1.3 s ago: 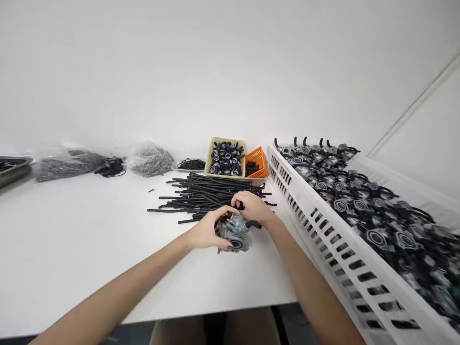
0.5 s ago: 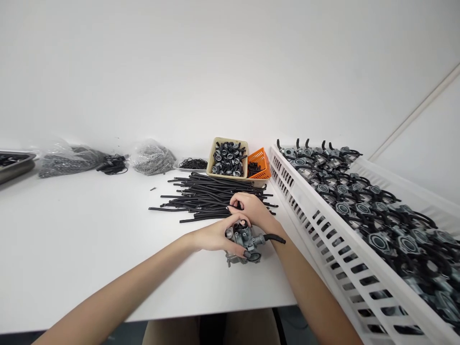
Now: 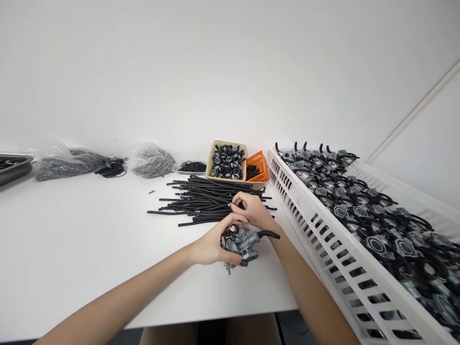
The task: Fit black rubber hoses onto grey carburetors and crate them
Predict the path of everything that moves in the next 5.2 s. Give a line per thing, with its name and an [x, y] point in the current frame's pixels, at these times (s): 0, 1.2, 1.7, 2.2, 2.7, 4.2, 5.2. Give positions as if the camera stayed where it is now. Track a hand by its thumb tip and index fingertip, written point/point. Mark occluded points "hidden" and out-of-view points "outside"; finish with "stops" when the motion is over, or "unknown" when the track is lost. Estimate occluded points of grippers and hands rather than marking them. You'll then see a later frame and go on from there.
grey carburetor with black curved spout: [240, 242] [200, 197] [201, 197] [201, 197] [197, 196] [199, 198] [201, 201]
black rubber hose: hidden [258, 193] [256, 194] [256, 196] [257, 203] [263, 204] [262, 203]
left hand: [242, 262]/[246, 226] [195, 188]/[194, 187] [197, 191]/[194, 188] [195, 190]/[195, 188] [190, 187]/[191, 187] [190, 191]/[193, 188] [192, 192]/[196, 190]
right hand: [233, 204]/[235, 206] [231, 190]/[233, 196] [230, 193]/[232, 198] [228, 196]/[232, 205] [224, 204]/[227, 210] [223, 202]/[228, 208] [222, 203]/[225, 207]

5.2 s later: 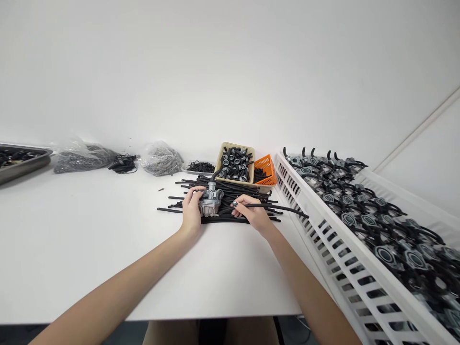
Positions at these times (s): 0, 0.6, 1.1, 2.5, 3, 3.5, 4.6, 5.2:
black rubber hose: [271, 206] [271, 217] [267, 216] [264, 219] [265, 216] [263, 218] [256, 217] [253, 206]
right hand: [232, 203]/[234, 208] [226, 214]/[228, 213] [225, 215]/[228, 216] [223, 210]/[227, 212] [224, 212]/[229, 215] [222, 214]/[226, 215] [223, 214]/[222, 213] [225, 209]/[230, 207]

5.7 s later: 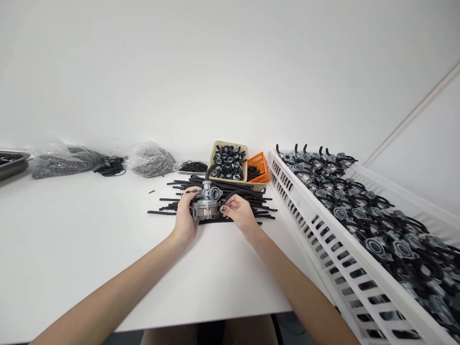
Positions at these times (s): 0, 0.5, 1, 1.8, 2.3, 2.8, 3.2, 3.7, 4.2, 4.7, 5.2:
grey carburetor with black curved spout: [206, 202] [207, 202] [208, 204] [208, 204] [208, 204] [208, 202] [208, 203] [210, 206] [216, 207] [201, 194] [203, 195]
black rubber hose: [231, 200] [227, 199] [227, 200] [227, 200] [227, 200] [224, 202] [223, 204] [220, 218] [223, 218] [219, 205] [222, 203]
right hand: [218, 207]/[227, 206] [216, 209]/[229, 201] [216, 210]/[232, 199] [216, 209]/[229, 200] [216, 208]/[229, 199] [215, 209]/[225, 194] [216, 210]/[220, 191] [214, 223]/[217, 184] [224, 220]/[225, 181] [221, 203]/[220, 204] [226, 204]/[221, 206]

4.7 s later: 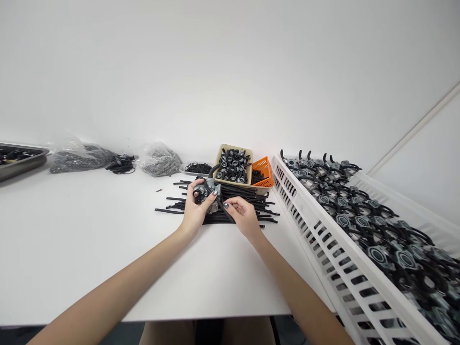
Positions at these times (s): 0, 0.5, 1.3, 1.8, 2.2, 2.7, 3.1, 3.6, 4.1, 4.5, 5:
grey carburetor with black curved spout: [207, 195] [209, 196] [210, 196] [217, 200] [254, 191] [414, 202] [333, 176] [328, 175] [331, 178] [334, 174] hidden
black rubber hose: [224, 206] [226, 204] [226, 203] [228, 208] [265, 203] [450, 220] hidden hidden hidden hidden hidden
left hand: [215, 193]/[204, 182] [218, 195]/[206, 186] [219, 196]/[208, 186] [214, 195]/[212, 186] [218, 202]/[217, 181] [227, 217]/[230, 200] [228, 218]/[233, 206] [232, 223]/[239, 214] [229, 221]/[235, 213] [230, 223]/[236, 214] [226, 217]/[232, 207]
right hand: [226, 204]/[224, 204] [230, 206]/[226, 206] [223, 208]/[228, 200] [213, 220]/[226, 187] [249, 211]/[269, 184] [403, 219]/[426, 182] [327, 184]/[326, 169] [318, 171]/[321, 168] [324, 183]/[324, 170] [329, 169]/[336, 156] [229, 157]/[225, 145]

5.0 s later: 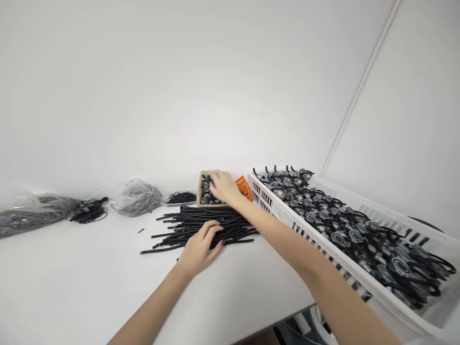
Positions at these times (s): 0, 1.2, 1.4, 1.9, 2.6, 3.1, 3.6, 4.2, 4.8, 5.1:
left hand: [219, 240]/[223, 230] [219, 247]/[225, 241] [218, 246]/[226, 239] [218, 244]/[217, 222] [213, 251]/[204, 254] [219, 259]/[213, 289] unknown
right hand: [213, 184]/[207, 174] [220, 233]/[208, 228] [220, 232]/[209, 226] [218, 226]/[213, 216] [217, 237]/[231, 241] [223, 262]/[229, 276] [220, 251]/[223, 268] [219, 246]/[221, 260] [219, 241]/[220, 259] [218, 241]/[220, 260]

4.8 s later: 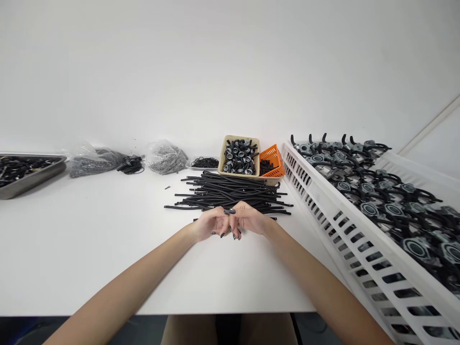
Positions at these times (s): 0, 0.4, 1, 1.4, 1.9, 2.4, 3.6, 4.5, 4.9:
grey carburetor without cap: hidden hidden hidden hidden [109, 206] [109, 206] [156, 222] [228, 234] [215, 242]
right hand: [233, 213]/[233, 230] [232, 212]/[232, 231] [231, 210]/[232, 230] [231, 211]/[232, 230] [230, 210]/[231, 230] [230, 200]/[229, 222] [236, 187]/[228, 213] [242, 186]/[236, 201] [259, 157]/[254, 153]

